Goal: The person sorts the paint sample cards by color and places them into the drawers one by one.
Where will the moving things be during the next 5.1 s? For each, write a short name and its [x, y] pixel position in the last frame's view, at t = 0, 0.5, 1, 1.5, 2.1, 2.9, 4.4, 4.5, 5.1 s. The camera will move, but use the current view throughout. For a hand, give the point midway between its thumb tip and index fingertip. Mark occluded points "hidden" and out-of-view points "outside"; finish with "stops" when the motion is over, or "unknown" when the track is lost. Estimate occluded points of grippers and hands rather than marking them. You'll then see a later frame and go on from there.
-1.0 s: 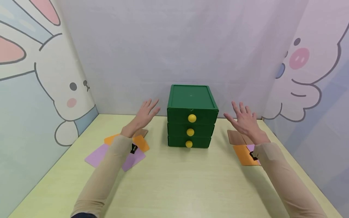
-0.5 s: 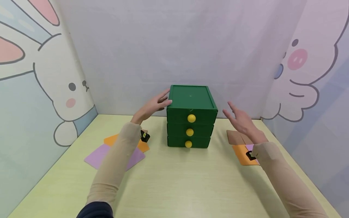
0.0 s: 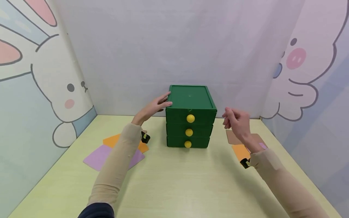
green top drawer with yellow knob: [191, 117] [191, 117] [191, 117] [191, 117] [191, 117] [191, 119] [192, 124] stops
right hand: [226, 114] [194, 123] [188, 121] [189, 122] [189, 122] [189, 126] [190, 131] stops

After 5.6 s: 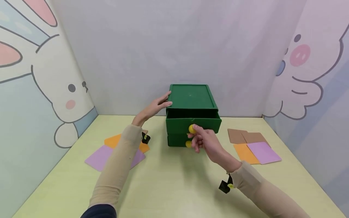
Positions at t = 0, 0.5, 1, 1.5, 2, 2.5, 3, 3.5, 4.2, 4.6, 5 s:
green top drawer with yellow knob: [193, 124] [194, 126] [194, 127] [194, 129] [194, 131] stops
right hand: [191, 133] [192, 135] [193, 138] [193, 141] [194, 143] [195, 146] [214, 148] [258, 144] [260, 152] [261, 151] [260, 149]

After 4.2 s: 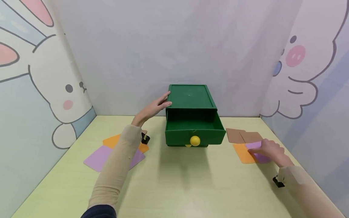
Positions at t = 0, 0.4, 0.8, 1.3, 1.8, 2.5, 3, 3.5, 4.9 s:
purple paint sample card: [261, 152] [261, 152] [259, 148] [249, 128] [235, 114] [207, 115] [201, 117] [199, 118] [197, 120]
right hand: [258, 151] [259, 151] [258, 148] [247, 128] [233, 114] [204, 118] [197, 120] stops

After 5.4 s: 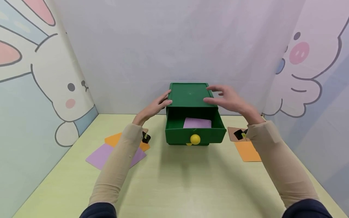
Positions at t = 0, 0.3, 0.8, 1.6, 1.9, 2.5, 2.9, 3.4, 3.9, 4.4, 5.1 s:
purple paint sample card: [137, 156] [137, 156] [137, 156] [132, 156] [132, 156] [133, 155] [134, 149] [141, 135] [147, 123] [161, 117] [180, 117]
left hand: [170, 95] [169, 95] [155, 124] [130, 159] [132, 159] [133, 157] [135, 151] [140, 138] [145, 127] [158, 121] [180, 121]
right hand: [206, 96] [213, 93] [213, 96] [214, 97] unknown

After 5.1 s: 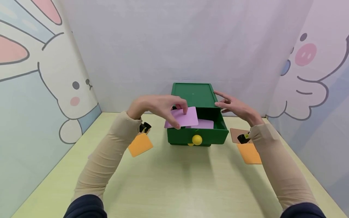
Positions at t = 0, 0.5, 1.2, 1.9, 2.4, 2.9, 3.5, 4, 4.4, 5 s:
purple paint sample card: [182, 117] [185, 119] [184, 125] stops
purple paint sample card: [106, 154] [106, 154] [106, 154] [106, 154] [105, 154] [105, 154] [116, 141] [126, 135] [135, 127] [148, 115]
left hand: [182, 122] [185, 123] [166, 117] [118, 140] [108, 151] [107, 152] [119, 141] [129, 136] [137, 128] [150, 118]

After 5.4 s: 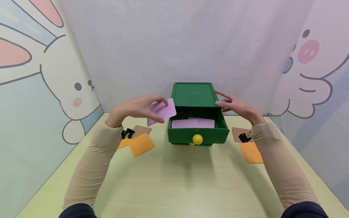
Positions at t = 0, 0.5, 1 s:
purple paint sample card: [161, 112] [179, 115] [183, 124]
left hand: [164, 115] [183, 119] [190, 120]

